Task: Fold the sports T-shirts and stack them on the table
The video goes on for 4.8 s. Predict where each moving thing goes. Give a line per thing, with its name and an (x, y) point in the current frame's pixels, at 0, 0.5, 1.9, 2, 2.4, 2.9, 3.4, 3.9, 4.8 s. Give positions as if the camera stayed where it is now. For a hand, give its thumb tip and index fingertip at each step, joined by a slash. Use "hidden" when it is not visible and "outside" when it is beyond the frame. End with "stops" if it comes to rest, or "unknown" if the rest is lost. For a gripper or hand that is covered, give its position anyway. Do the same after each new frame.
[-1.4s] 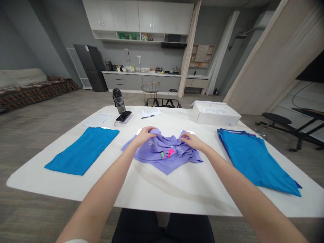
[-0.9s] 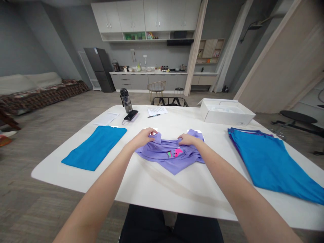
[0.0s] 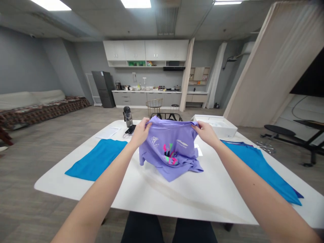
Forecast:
lavender printed sports T-shirt: (170, 151) (179, 136) (170, 164) (170, 165) (172, 161) (172, 163) (170, 155) (170, 152) (171, 156)
left hand: (151, 123)/(151, 123) (151, 79)/(151, 76) (151, 135)/(149, 134) (148, 136)/(145, 136) (145, 134)/(144, 134) (160, 131)/(160, 131) (168, 144)/(167, 140) (169, 171)/(168, 170) (155, 157)/(157, 154)
right hand: (192, 124)/(193, 129) (225, 75)/(223, 79) (190, 138)/(192, 138) (193, 141)/(197, 141) (197, 136)/(200, 137) (182, 132)/(183, 132) (172, 143)/(172, 140) (182, 170)/(180, 171) (204, 170)/(204, 174)

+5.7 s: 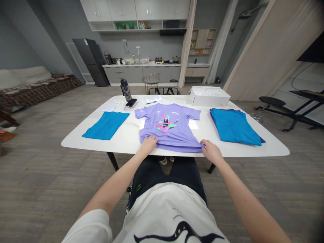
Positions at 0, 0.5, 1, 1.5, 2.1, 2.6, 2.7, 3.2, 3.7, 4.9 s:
lavender printed sports T-shirt: (168, 126) (169, 126) (170, 127) (170, 126) (169, 126) (170, 130) (170, 131) (170, 133) (170, 129) (169, 130)
left hand: (155, 143)/(157, 143) (142, 140)/(148, 141) (138, 144)/(143, 146) (153, 143)/(150, 145) (155, 123)/(154, 118) (147, 114)/(140, 114) (147, 114)/(140, 113) (156, 105)/(155, 105) (160, 104)/(158, 101) (179, 104)/(179, 104)
right hand: (204, 147)/(200, 144) (208, 147)/(204, 150) (211, 150)/(207, 153) (194, 141)/(194, 143) (185, 119)/(186, 117) (186, 114)/(191, 113) (186, 113)/(191, 112) (177, 104)/(178, 106) (175, 102)/(177, 100) (200, 108)/(199, 108)

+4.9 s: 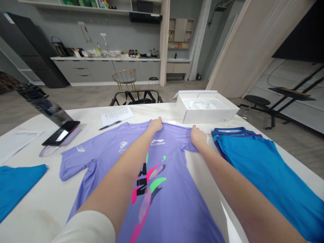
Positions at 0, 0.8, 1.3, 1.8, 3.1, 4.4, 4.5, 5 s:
lavender printed sports T-shirt: (146, 181) (145, 180) (145, 186) (145, 182) (133, 202) outside outside outside
left hand: (160, 123)/(160, 122) (159, 120)/(159, 120) (136, 128)/(141, 138) (133, 133)/(134, 134) (145, 176)/(153, 172) outside outside outside
right hand: (196, 132)/(194, 129) (182, 124)/(183, 126) (150, 126)/(147, 122) (152, 123)/(152, 124) (156, 183)/(156, 176) outside outside outside

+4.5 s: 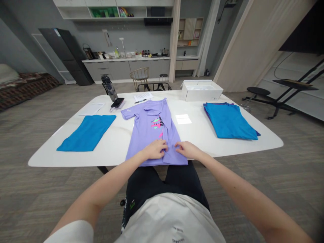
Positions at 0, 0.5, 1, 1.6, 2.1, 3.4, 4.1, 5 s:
left hand: (164, 151)/(166, 152) (173, 160)/(172, 159) (166, 161)/(168, 162) (161, 143)/(161, 142) (153, 116)/(152, 114) (147, 102)/(146, 102) (150, 106)/(151, 104) (125, 109)/(125, 110)
right hand: (177, 150)/(175, 148) (174, 143)/(174, 142) (173, 142)/(171, 137) (168, 140)/(168, 138) (169, 125)/(168, 125) (165, 100)/(165, 100) (160, 102)/(161, 102) (139, 104)/(139, 104)

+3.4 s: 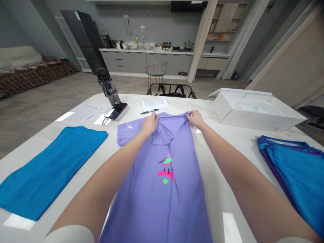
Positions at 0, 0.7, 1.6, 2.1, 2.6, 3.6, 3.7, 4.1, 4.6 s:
left hand: (158, 119)/(157, 118) (163, 127)/(164, 123) (123, 126)/(124, 125) (141, 107)/(140, 112) (166, 126)/(169, 123) (160, 120)/(162, 118) (159, 120)/(160, 119) (158, 113)/(158, 113) (167, 127)/(167, 123)
right hand: (187, 116)/(187, 116) (179, 121)/(180, 118) (146, 118)/(146, 116) (155, 111)/(155, 111) (180, 123)/(182, 128) unknown

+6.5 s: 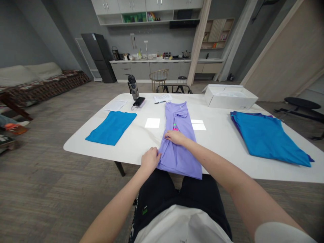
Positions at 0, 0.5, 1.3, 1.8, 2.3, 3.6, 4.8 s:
lavender printed sports T-shirt: (179, 134) (178, 133) (175, 134) (175, 134) (174, 134) stops
left hand: (160, 154)/(158, 154) (154, 147)/(153, 150) (149, 146)/(149, 150) (147, 150)/(149, 153) (144, 146)/(146, 149) (149, 147)/(148, 150) (141, 143)/(141, 145)
right hand: (167, 138)/(165, 139) (163, 138)/(160, 139) (157, 133)/(154, 135) (157, 135)/(153, 136) (157, 133)/(152, 133) (156, 136)/(154, 136) (155, 132)/(154, 133)

